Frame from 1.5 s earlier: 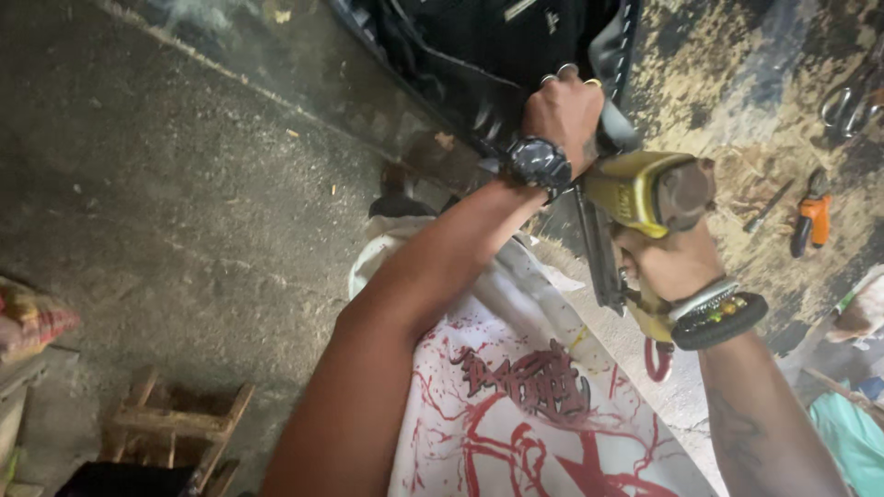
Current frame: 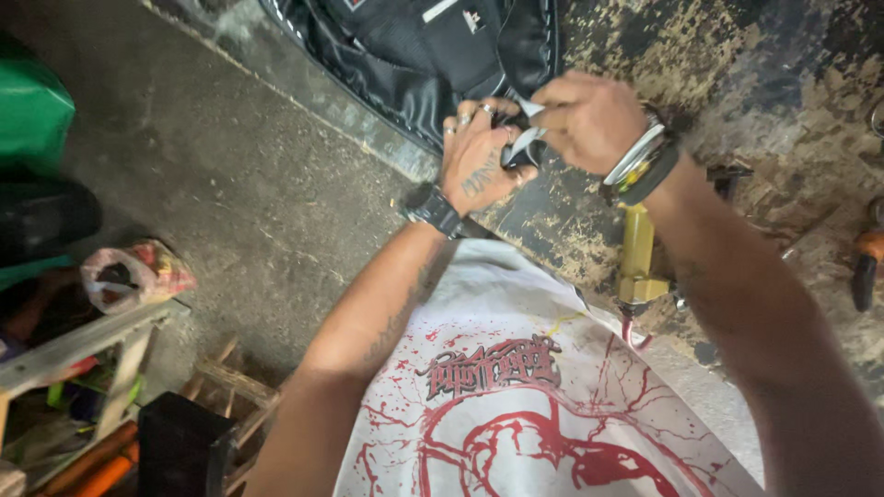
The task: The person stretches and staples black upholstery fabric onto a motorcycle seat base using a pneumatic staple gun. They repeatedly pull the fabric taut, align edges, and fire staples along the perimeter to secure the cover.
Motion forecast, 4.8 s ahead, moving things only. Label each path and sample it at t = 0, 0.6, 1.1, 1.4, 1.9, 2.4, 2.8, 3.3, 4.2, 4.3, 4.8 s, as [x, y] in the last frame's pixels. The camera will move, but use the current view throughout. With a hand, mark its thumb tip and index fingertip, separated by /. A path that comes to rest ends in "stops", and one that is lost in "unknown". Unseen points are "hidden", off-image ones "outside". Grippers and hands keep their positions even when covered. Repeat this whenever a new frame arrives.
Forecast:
yellow pneumatic staple gun: [644, 221] [652, 208] [673, 209] [684, 222] [649, 207] [626, 205] [613, 183] [649, 236] [626, 219] [609, 216] [603, 179]
motorcycle seat with black upholstery cover: [431, 62] [429, 66] [434, 69] [454, 75] [482, 77] [501, 76] [519, 81] [488, 70] [507, 78] [513, 82] [520, 88]
left hand: [529, 177]/[525, 144] [533, 173]/[523, 138] [536, 157]/[513, 142] [547, 150]/[539, 130] [564, 142]/[560, 124] [566, 148]/[567, 138] [593, 130]/[593, 136] [557, 157]/[567, 120] [577, 134]/[572, 124] [578, 130]/[578, 125] [590, 127]/[588, 132]
right hand: [545, 131]/[538, 125] [641, 193]/[690, 162] [628, 241]/[707, 189] [654, 236]/[674, 215] [628, 244]/[623, 192] [630, 236]/[587, 196] [605, 210]/[605, 162] [633, 259]/[644, 236] [608, 241]/[624, 218] [593, 233]/[616, 197] [597, 217]/[601, 192]

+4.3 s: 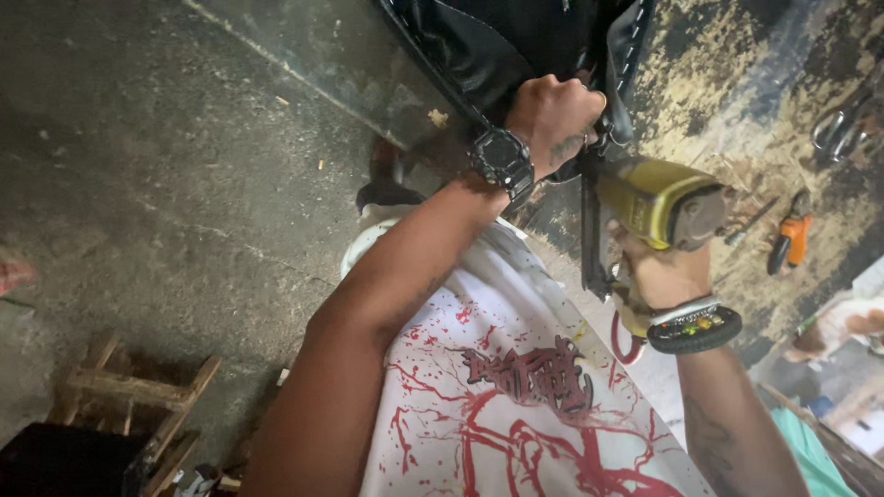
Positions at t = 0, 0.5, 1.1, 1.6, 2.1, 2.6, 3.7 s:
yellow pneumatic staple gun: [649, 218] [654, 186] [688, 187] [652, 187] [662, 227] [662, 207] [633, 239]
motorcycle seat with black upholstery cover: [522, 55] [526, 63] [526, 44] [524, 43] [493, 23] [464, 31] [475, 41]
left hand: [587, 118]/[588, 112] [597, 115]/[595, 120] [602, 128]/[588, 113] [598, 113]/[597, 108] [561, 114]/[576, 96] [558, 144]/[545, 121] [561, 165]/[567, 138]
right hand: [615, 227]/[637, 194] [628, 215]/[625, 188] [645, 211]/[648, 175] [620, 214]/[624, 168] [632, 239]/[653, 191] [632, 233]/[643, 202] [632, 256]/[633, 228]

